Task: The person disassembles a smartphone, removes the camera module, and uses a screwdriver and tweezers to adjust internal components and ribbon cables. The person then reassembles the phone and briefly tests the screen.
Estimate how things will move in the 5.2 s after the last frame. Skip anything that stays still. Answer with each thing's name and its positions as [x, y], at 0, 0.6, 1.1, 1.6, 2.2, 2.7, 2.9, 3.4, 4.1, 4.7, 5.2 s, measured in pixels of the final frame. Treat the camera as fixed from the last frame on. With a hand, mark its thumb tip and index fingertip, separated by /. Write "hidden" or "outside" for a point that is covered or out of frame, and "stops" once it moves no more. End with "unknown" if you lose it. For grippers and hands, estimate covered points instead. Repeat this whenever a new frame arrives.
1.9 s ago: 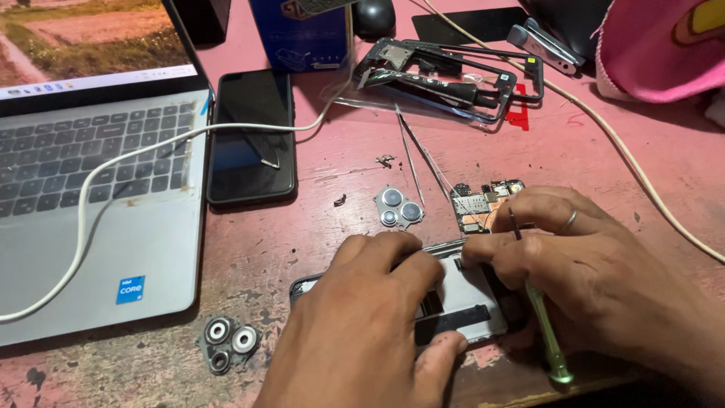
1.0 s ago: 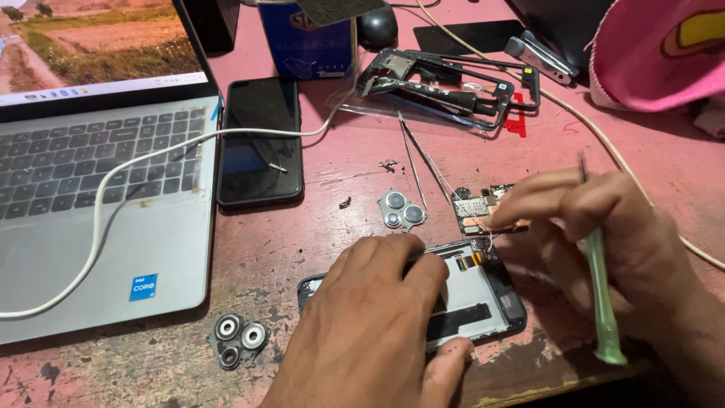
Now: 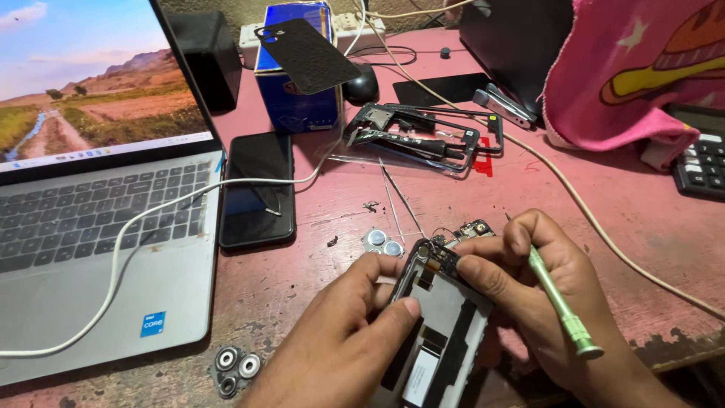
opened smartphone chassis: [436, 334] [419, 349] [418, 347] [407, 348] [405, 347] [407, 341] [410, 340] [410, 335] [414, 334] stops
green screwdriver: [555, 295] [516, 259] [524, 243] [408, 188] [407, 198] stops
black tweezers: [397, 199] [397, 199] [397, 199] [397, 199] [452, 177] [497, 264] [494, 277] [496, 278] [498, 273] [510, 269] [511, 272]
left hand: [416, 305]/[424, 289] [386, 314]/[393, 287] [379, 317]/[372, 260] [367, 323]/[375, 266] [364, 327]/[370, 275] [374, 313]/[382, 270] [372, 323]/[384, 276] [377, 317]/[388, 275] [381, 302]/[384, 267] [383, 305]/[386, 274] [389, 295]/[398, 277]
right hand: [472, 260]/[509, 253] [517, 240]/[497, 226] [487, 217]/[468, 232] [413, 212]/[471, 211] [447, 172]/[450, 174] [474, 282]/[479, 257] [460, 288]/[479, 275] [463, 288]/[482, 278] [473, 282]/[490, 274] [488, 276]/[502, 270] [490, 281]/[505, 268]

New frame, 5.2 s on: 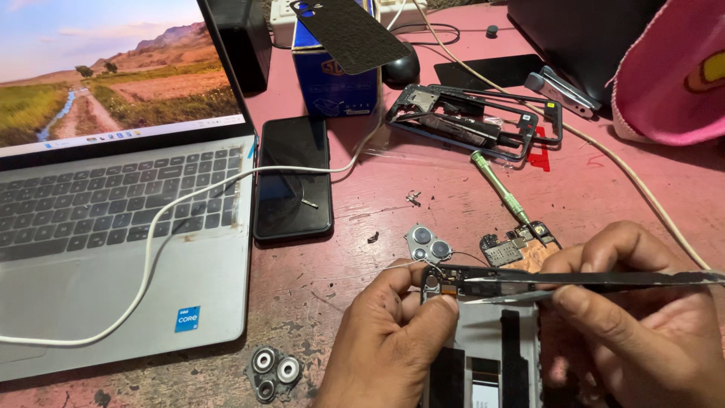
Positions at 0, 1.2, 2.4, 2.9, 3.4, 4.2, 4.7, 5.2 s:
opened smartphone chassis: [483, 351] [503, 373] [446, 307] [532, 247] [481, 364] [428, 253] [375, 236] [378, 249]
black tweezers: [589, 281] [523, 257] [557, 307] [684, 236] [606, 285] [594, 248] [587, 226] [677, 193]
phone motherboard: [520, 249] [520, 249] [520, 249] [520, 249] [520, 249] [538, 262] [549, 269] [600, 227]
left hand: [451, 302]/[456, 280] [483, 330]/[493, 331] [449, 290]/[393, 240] [289, 251]/[315, 266] [413, 351]/[355, 252] [366, 262]/[384, 250] [359, 271]/[346, 235] [364, 277]/[357, 244]
right hand: [566, 291]/[586, 277] [493, 319]/[481, 257] [516, 335]/[490, 310] [629, 229]/[584, 227] [546, 331]/[531, 317] [475, 311]/[460, 276] [550, 296]/[539, 229] [607, 239]/[611, 230]

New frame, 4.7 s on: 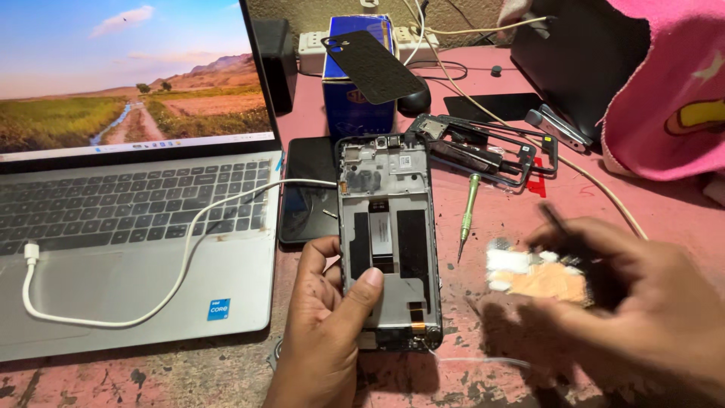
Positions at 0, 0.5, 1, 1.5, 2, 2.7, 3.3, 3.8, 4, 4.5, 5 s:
opened smartphone chassis: [387, 244] [390, 255] [389, 251] [475, 341] [479, 354] [461, 346] [461, 352] [462, 347] stops
black tweezers: [572, 244] [650, 219] [613, 224] [569, 230] [514, 242] [553, 248] [536, 270] [535, 271] [532, 268] [530, 268] [523, 246]
phone motherboard: [537, 278] [583, 246] [674, 320] [538, 270] [494, 292] [465, 285] [462, 293] [451, 292] [453, 293] [451, 293] [450, 279]
left hand: [373, 273]/[361, 242] [378, 278]/[371, 250] [388, 289]/[371, 238] [449, 366]/[460, 303] [448, 365]/[469, 315] [433, 301]/[464, 287] [419, 290]/[448, 283] [427, 297]/[434, 283] [431, 292]/[435, 280] [445, 291]/[434, 298] [411, 289]/[411, 263]
right hand: [539, 304]/[531, 245] [591, 258]/[595, 250] [654, 312]/[644, 286] [533, 264]/[528, 229] [473, 297]/[460, 234] [511, 276]/[505, 239] [501, 291]/[489, 271] [494, 294]/[493, 277] [493, 293]/[491, 277] [489, 290]/[487, 275] [482, 260]/[475, 248]

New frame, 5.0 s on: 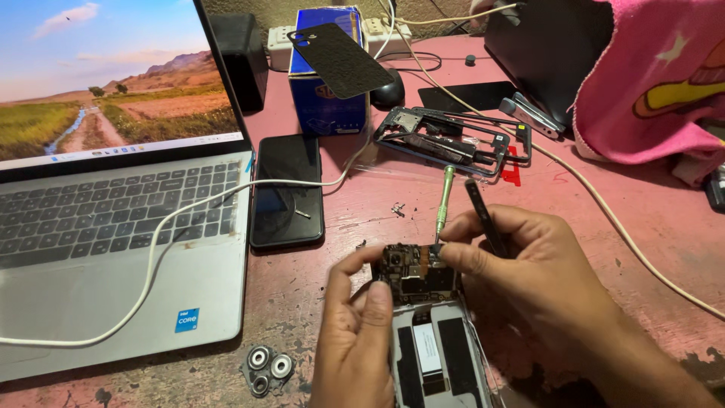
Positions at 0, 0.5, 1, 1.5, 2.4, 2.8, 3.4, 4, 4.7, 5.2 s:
opened smartphone chassis: [433, 340] [430, 342] [428, 337] [424, 339] [433, 336] [425, 330] [422, 335] [418, 336] stops
black tweezers: [493, 236] [489, 230] [496, 235] [528, 314] [509, 274] [514, 275] [485, 305] [478, 309] [451, 311] [452, 318]
phone motherboard: [420, 273] [422, 281] [417, 279] [411, 280] [419, 280] [410, 275] [406, 271] [405, 273] stops
left hand: [382, 286]/[383, 258] [382, 285]/[398, 256] [382, 283]/[397, 251] [379, 285]/[398, 261] [418, 327]/[403, 261] [417, 311]/[400, 261] [414, 316]/[402, 257] [406, 305]/[411, 264] stops
right hand: [453, 252]/[447, 240] [454, 242]/[442, 239] [449, 253]/[450, 235] [448, 233]/[451, 229] [466, 276]/[461, 276] [461, 267]/[453, 252] [443, 316]/[424, 288] [439, 317]/[427, 292] [428, 321]/[415, 293] [440, 322]/[416, 297]

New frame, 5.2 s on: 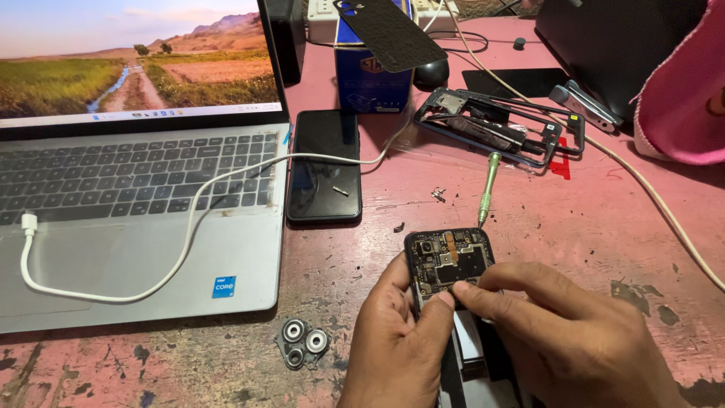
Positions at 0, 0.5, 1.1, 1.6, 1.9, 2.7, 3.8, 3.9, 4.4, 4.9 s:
opened smartphone chassis: [462, 326] [464, 326] [465, 324] [470, 327] [466, 323] [470, 312] [473, 318] stops
black tweezers: [504, 310] [504, 316] [529, 303] [547, 295] [531, 310] [511, 278] [539, 234] [531, 231] [515, 236] [510, 237]
phone motherboard: [450, 262] [451, 263] [449, 262] [448, 263] [448, 258] [442, 243] [447, 248] stops
left hand: [450, 293]/[461, 256] [451, 296]/[462, 255] [446, 291]/[457, 255] [446, 291]/[454, 254] [444, 290]/[453, 252] [453, 291]/[443, 233] [462, 283]/[456, 243] [464, 282]/[457, 243] [462, 283]/[458, 243] [467, 286]/[457, 240]
right hand: [488, 313]/[465, 285] [498, 316]/[468, 292] [503, 315]/[463, 286] [532, 309]/[465, 284] [496, 320]/[472, 273] [463, 306]/[449, 261] [485, 250]/[475, 250] [491, 241]/[483, 244] [479, 246]/[476, 245] [480, 248]/[470, 248]

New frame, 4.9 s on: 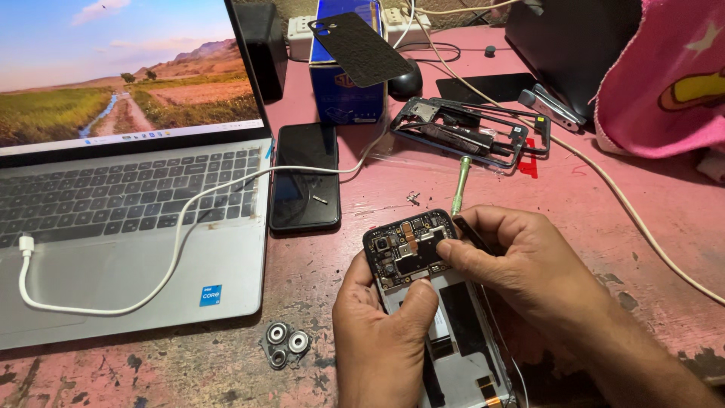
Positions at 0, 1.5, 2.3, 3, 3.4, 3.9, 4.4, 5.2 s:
opened smartphone chassis: [439, 315] [439, 314] [439, 314] [439, 315] [440, 315] [439, 314] [437, 311] [425, 306]
black tweezers: [473, 236] [469, 234] [472, 234] [479, 243] [477, 240] [471, 236] [511, 236] [517, 254]
left hand: [431, 283]/[421, 241] [438, 291]/[418, 240] [430, 284]/[417, 241] [431, 286]/[422, 246] [431, 287]/[423, 245] [423, 274]/[421, 244] [413, 280]/[418, 244] [419, 289]/[407, 240]
right hand: [446, 248]/[438, 248] [441, 243]/[436, 243] [445, 244]/[439, 246] [438, 269]/[442, 248] [431, 271]/[437, 244] [428, 268]/[430, 239] [469, 248]/[470, 217] [550, 222]/[541, 225]

